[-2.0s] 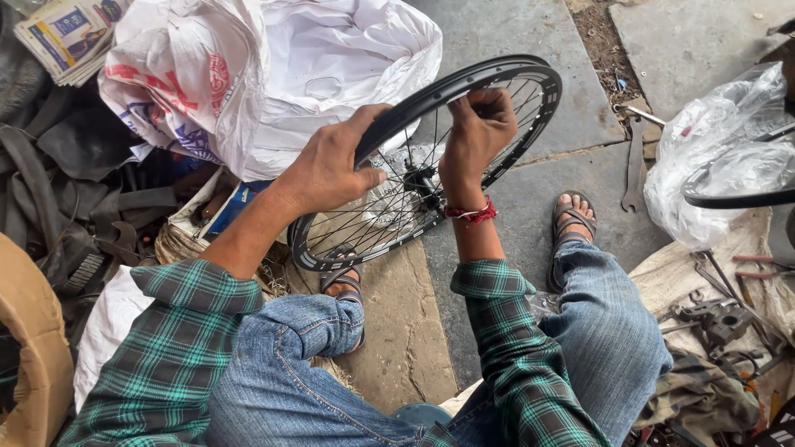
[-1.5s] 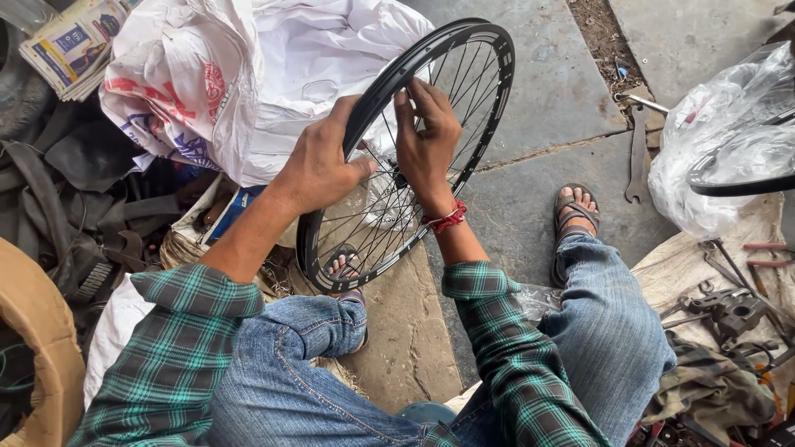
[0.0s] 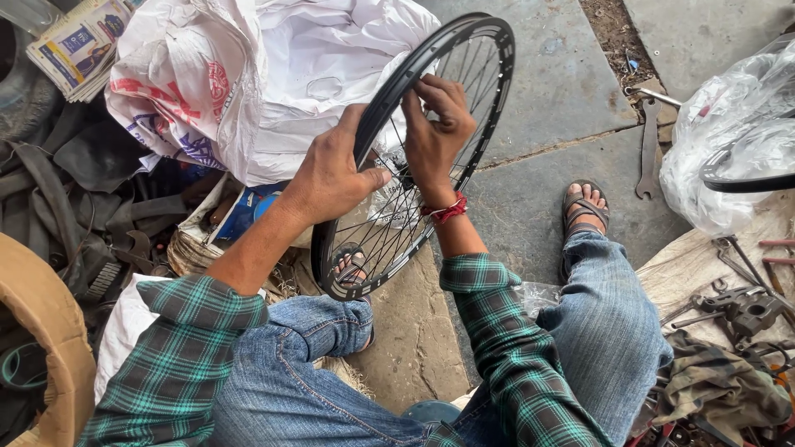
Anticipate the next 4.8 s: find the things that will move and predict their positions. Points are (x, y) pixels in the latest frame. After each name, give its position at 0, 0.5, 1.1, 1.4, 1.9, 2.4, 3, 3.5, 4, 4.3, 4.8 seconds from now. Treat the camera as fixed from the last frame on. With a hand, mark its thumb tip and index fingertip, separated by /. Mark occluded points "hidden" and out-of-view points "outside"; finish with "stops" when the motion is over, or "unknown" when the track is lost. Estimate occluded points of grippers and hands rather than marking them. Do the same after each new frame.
right hand: (406, 88)/(407, 81) (400, 89)/(392, 78) (398, 92)/(392, 76) (412, 91)/(414, 85) (410, 94)/(414, 85) (408, 95)/(412, 89) (400, 94)/(390, 89) (399, 94)/(388, 92) (397, 90)/(394, 76) (397, 85)/(396, 74) (406, 95)/(409, 88)

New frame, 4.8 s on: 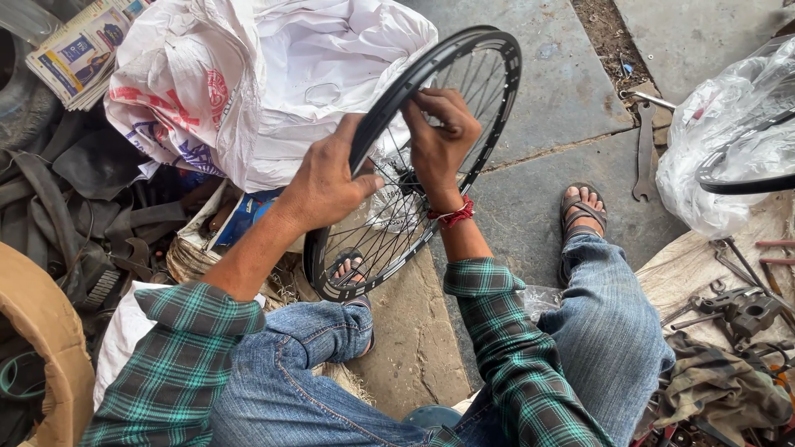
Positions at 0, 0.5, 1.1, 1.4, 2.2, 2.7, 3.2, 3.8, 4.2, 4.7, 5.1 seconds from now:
black spoked bicycle wheel: (410, 169) (407, 168) (408, 168) (407, 168) (404, 170) (405, 172) (401, 171) (406, 171) (405, 169) (404, 180) (401, 191)
right hand: (406, 100)/(409, 93) (401, 98)/(402, 89) (400, 104)/(405, 94) (400, 103)/(398, 96) (396, 102)/(401, 84) (404, 100)/(405, 91) (396, 117)/(409, 104) (380, 126)/(381, 128) (383, 127)/(382, 124) (388, 124)/(389, 124) (382, 125)/(381, 121)

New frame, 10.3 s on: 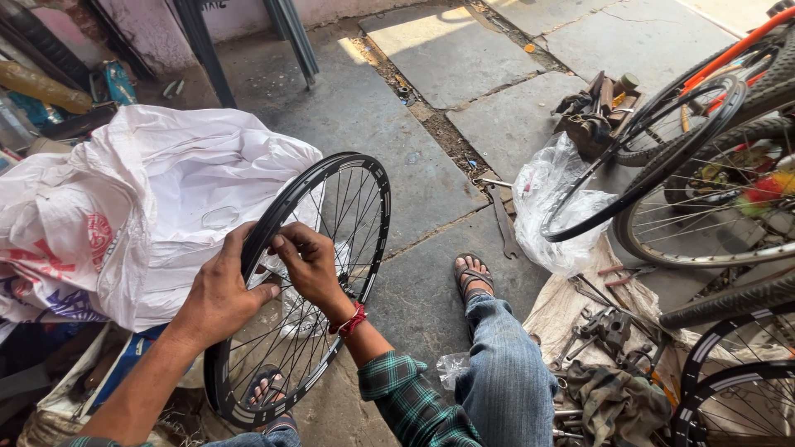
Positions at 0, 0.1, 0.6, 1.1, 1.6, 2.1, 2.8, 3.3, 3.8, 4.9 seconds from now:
black spoked bicycle wheel: (302, 291) (302, 292) (300, 294) (305, 291) (300, 286) (300, 309) stops
left hand: (279, 291)/(258, 225) (281, 291)/(259, 225) (280, 293)/(257, 233) (286, 292)/(262, 228) (244, 296)/(237, 217) (277, 296)/(263, 219) (285, 293)/(263, 215) (284, 293)/(263, 218) (287, 294)/(267, 218) (291, 294)/(268, 220)
right hand: (275, 240)/(268, 242) (274, 240)/(269, 243) (274, 243)/(271, 241) (276, 237)/(281, 240) (244, 271)/(243, 260) (288, 241)/(280, 232) (284, 233)/(279, 236) (282, 237)/(277, 239) (282, 237)/(282, 235) (292, 236)/(289, 233)

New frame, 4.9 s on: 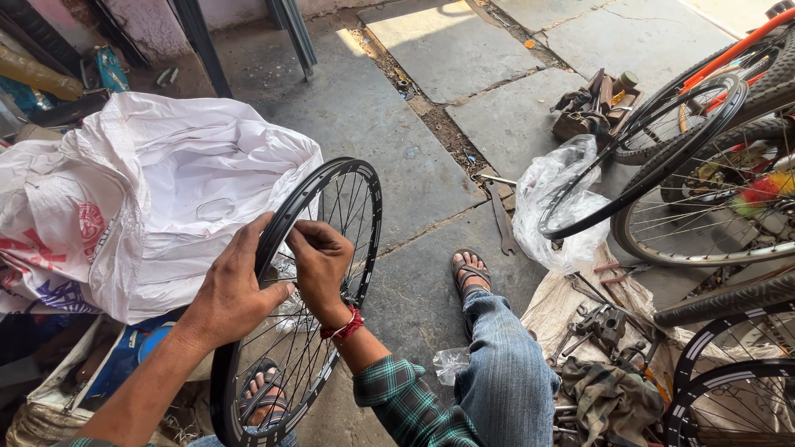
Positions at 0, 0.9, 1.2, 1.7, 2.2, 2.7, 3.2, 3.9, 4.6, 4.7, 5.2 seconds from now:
left hand: (290, 288)/(267, 212) (283, 283)/(257, 209) (283, 283)/(257, 208) (282, 284)/(258, 207) (282, 284)/(254, 207) (293, 288)/(273, 212) (283, 284)/(259, 209) (281, 281)/(258, 207) (257, 236)/(257, 213) stops
right hand: (290, 229)/(288, 226) (281, 231)/(274, 223) (281, 230)/(273, 223) (282, 230)/(273, 223) (277, 230)/(265, 219) (294, 228)/(293, 229) (278, 229)/(272, 218) (279, 229)/(271, 222) (267, 247)/(264, 242) stops

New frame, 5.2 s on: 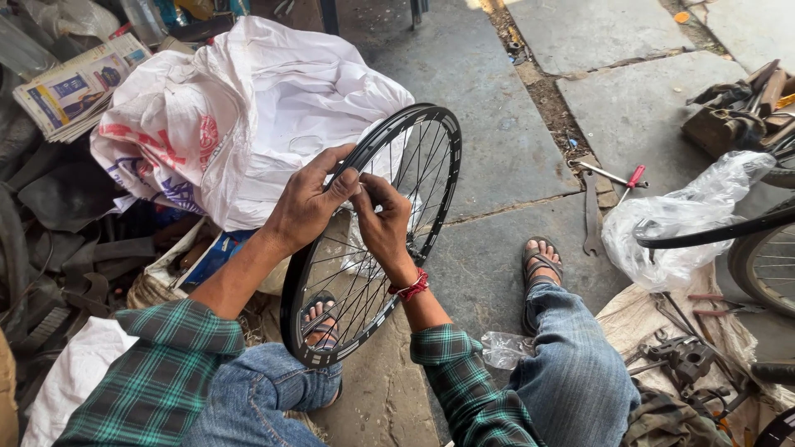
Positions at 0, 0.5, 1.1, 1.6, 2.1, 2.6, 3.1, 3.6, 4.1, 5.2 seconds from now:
left hand: (356, 175)/(358, 152) (367, 187)/(365, 153) (366, 181)/(361, 149) (369, 190)/(366, 154) (363, 184)/(357, 153) stops
right hand: (354, 188)/(352, 180) (360, 187)/(366, 185) (354, 182)/(363, 179) (359, 186)/(367, 186) (353, 186)/(364, 181) (356, 188)/(354, 188) (353, 188)/(351, 179) (356, 184)/(366, 185) (362, 187)/(355, 186) (356, 190)/(353, 188)

